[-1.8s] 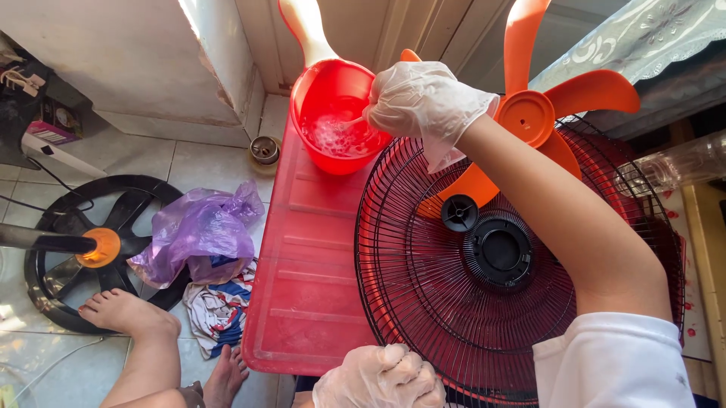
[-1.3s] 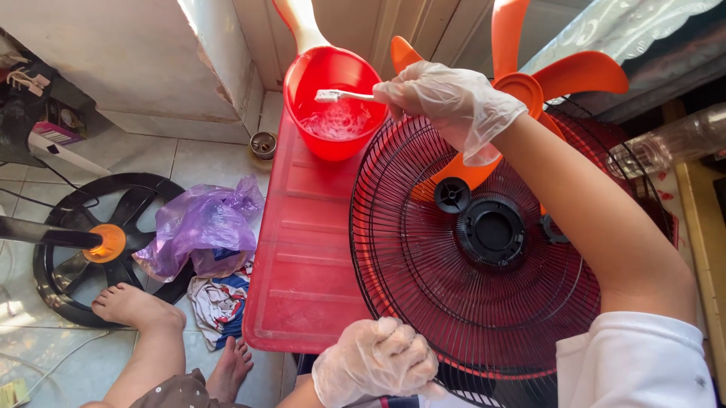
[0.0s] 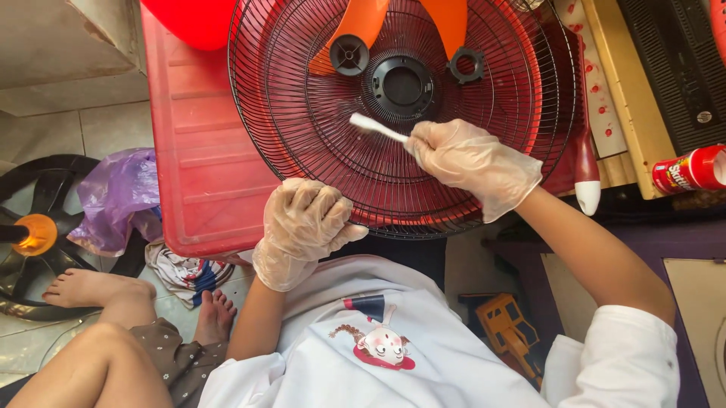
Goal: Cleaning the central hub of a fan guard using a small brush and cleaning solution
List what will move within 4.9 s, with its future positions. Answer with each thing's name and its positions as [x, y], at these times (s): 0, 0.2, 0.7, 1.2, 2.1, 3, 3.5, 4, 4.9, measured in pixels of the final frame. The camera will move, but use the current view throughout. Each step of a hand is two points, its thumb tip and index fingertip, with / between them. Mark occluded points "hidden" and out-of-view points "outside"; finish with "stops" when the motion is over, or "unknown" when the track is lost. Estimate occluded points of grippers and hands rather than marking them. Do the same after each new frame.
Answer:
white toothbrush: [392, 134] [405, 142] [416, 145] [443, 150] [470, 138] [477, 124] [432, 137] [456, 111] [445, 110]
black wire fan guard: [402, 87] [400, 86] [403, 88] [404, 88] [404, 87] [409, 84] [416, 89] [410, 91] [407, 92]
left hand: [368, 228]/[346, 207] [372, 229]/[345, 208] [373, 230]/[345, 210] [375, 232]/[345, 209] [374, 219]/[343, 203] [369, 218]/[344, 202] [372, 230]/[344, 210] [372, 230]/[337, 217] [353, 206]/[338, 210]
right hand: [416, 145]/[418, 155] [431, 148]/[426, 151] [439, 149]/[436, 159] [472, 150]/[476, 165] [493, 139]/[499, 152] [505, 126]/[513, 135] [460, 136]/[453, 152] [474, 118]/[478, 142] [462, 117]/[464, 135]

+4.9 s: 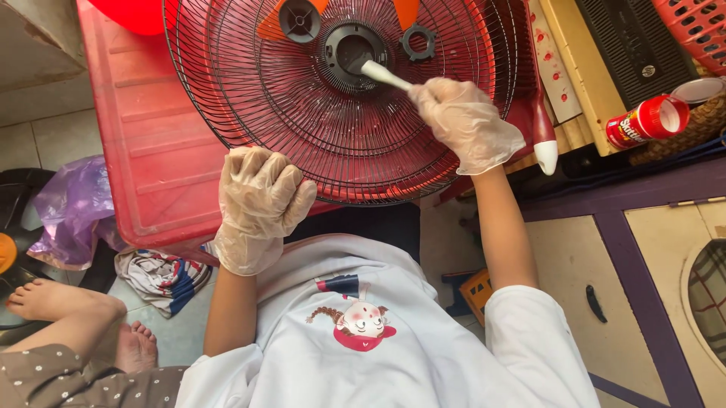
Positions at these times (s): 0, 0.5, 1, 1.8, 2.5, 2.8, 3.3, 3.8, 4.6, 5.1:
white toothbrush: [400, 83] [369, 46] [400, 54] [395, 63] [389, 57] [376, 73] [379, 66] [380, 64] [388, 55] [391, 60]
right hand: [417, 87]/[422, 107] [388, 42]/[400, 57] [414, 49]/[427, 64] [412, 58]/[424, 75] [403, 53]/[414, 75] [393, 75]/[402, 86] [391, 67]/[402, 80] [390, 67]/[402, 75] [405, 56]/[418, 68] [411, 59]/[420, 84]

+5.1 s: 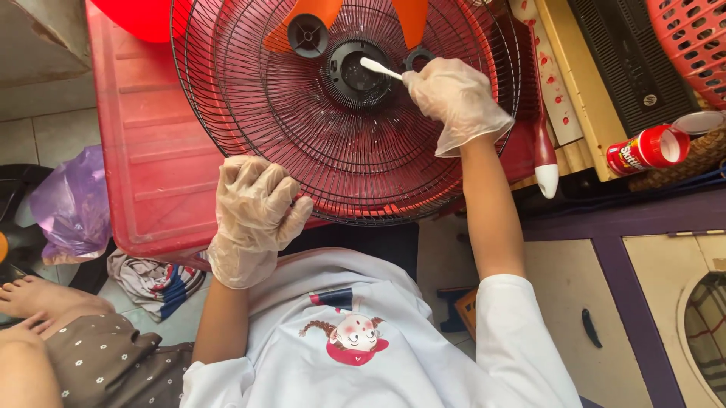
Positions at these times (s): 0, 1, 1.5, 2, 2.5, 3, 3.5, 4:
white toothbrush: [395, 75] [398, 62] [401, 65] [398, 68] [394, 74] [383, 88] [384, 89] [375, 83]
left hand: [312, 194]/[297, 192] [312, 193]/[297, 189] [314, 193]/[297, 191] [313, 193]/[298, 190] [313, 192]/[312, 159] [313, 189]/[316, 154] [318, 190]/[319, 158] [313, 189]/[308, 172]
right hand: [415, 76]/[423, 99] [419, 61]/[423, 80] [418, 64]/[427, 79] [414, 74]/[421, 81] [411, 77]/[416, 85] [399, 92]/[401, 102] [397, 94]/[410, 113] [387, 87]/[397, 103]

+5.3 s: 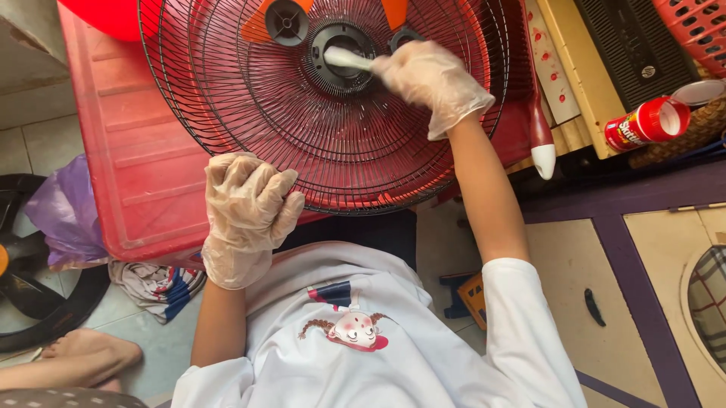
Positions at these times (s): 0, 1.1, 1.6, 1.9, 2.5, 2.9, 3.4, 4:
white toothbrush: [365, 63] [362, 78] [361, 77] [360, 76] [422, 9] [386, 54] [393, 49] [379, 124]
left hand: [302, 188]/[295, 171] [300, 187]/[294, 172] [299, 187]/[293, 172] [300, 189]/[293, 174] [303, 188]/[299, 159] [264, 170]/[233, 140] [251, 159]/[190, 106] [257, 175]/[156, 121]
right hand: [372, 60]/[393, 81] [373, 82]/[389, 91] [368, 80]/[388, 103] [380, 73]/[389, 77] [434, 12]/[431, 47] [403, 55]/[412, 82] [408, 48]/[423, 84] [397, 116]/[410, 130]

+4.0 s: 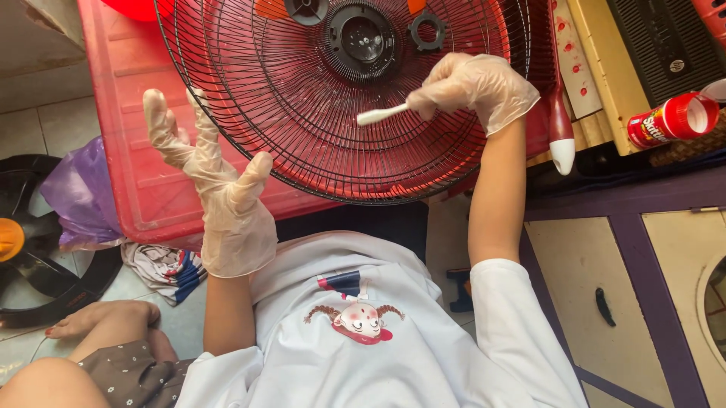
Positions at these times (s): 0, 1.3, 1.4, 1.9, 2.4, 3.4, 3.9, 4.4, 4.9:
white toothbrush: [396, 110] [352, 89] [335, 102] [415, 91] [366, 87] [324, 90] [372, 74] [361, 87] [479, 102]
left hand: [270, 158]/[170, 99] [244, 144]/[187, 93] [248, 138]/[179, 91] [249, 136]/[250, 110] [248, 136]/[255, 139] [239, 132]/[257, 148] [228, 133]/[191, 103] [242, 133]/[165, 115] [242, 130]/[238, 111]
right hand: [415, 102]/[428, 117] [367, 84]/[380, 90] [350, 91]/[372, 103] [429, 83]/[461, 101] [387, 78]/[401, 74] [337, 74]/[360, 95] [391, 70]/[407, 89] [378, 78]/[401, 106] [569, 136]/[513, 99]

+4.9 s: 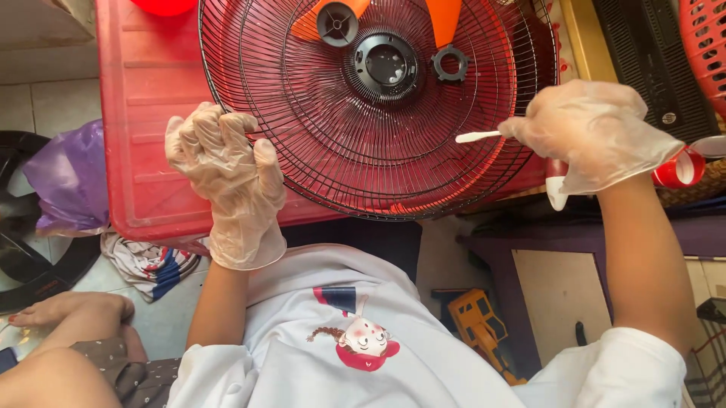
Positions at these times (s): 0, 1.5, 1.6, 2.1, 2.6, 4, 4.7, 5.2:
white toothbrush: [493, 134] [402, 109] [387, 121] [384, 91] [432, 67] [430, 44] [436, 48] [436, 47]
black wire fan guard: [385, 66] [373, 55] [372, 56] [369, 60] [377, 66] [389, 60] stops
left hand: [265, 142]/[262, 122] [265, 141]/[258, 125] [266, 141]/[259, 125] [262, 136]/[255, 137] [265, 138]/[258, 136] [288, 162]/[270, 120] [294, 178]/[254, 153] [294, 174]/[256, 144]
right hand: [578, 176]/[526, 135] [413, 105]/[456, 123] [401, 114]/[441, 132] [393, 84]/[428, 109] [438, 62]/[487, 93] [450, 46]/[458, 79] [456, 48]/[456, 75] [456, 48]/[458, 72]

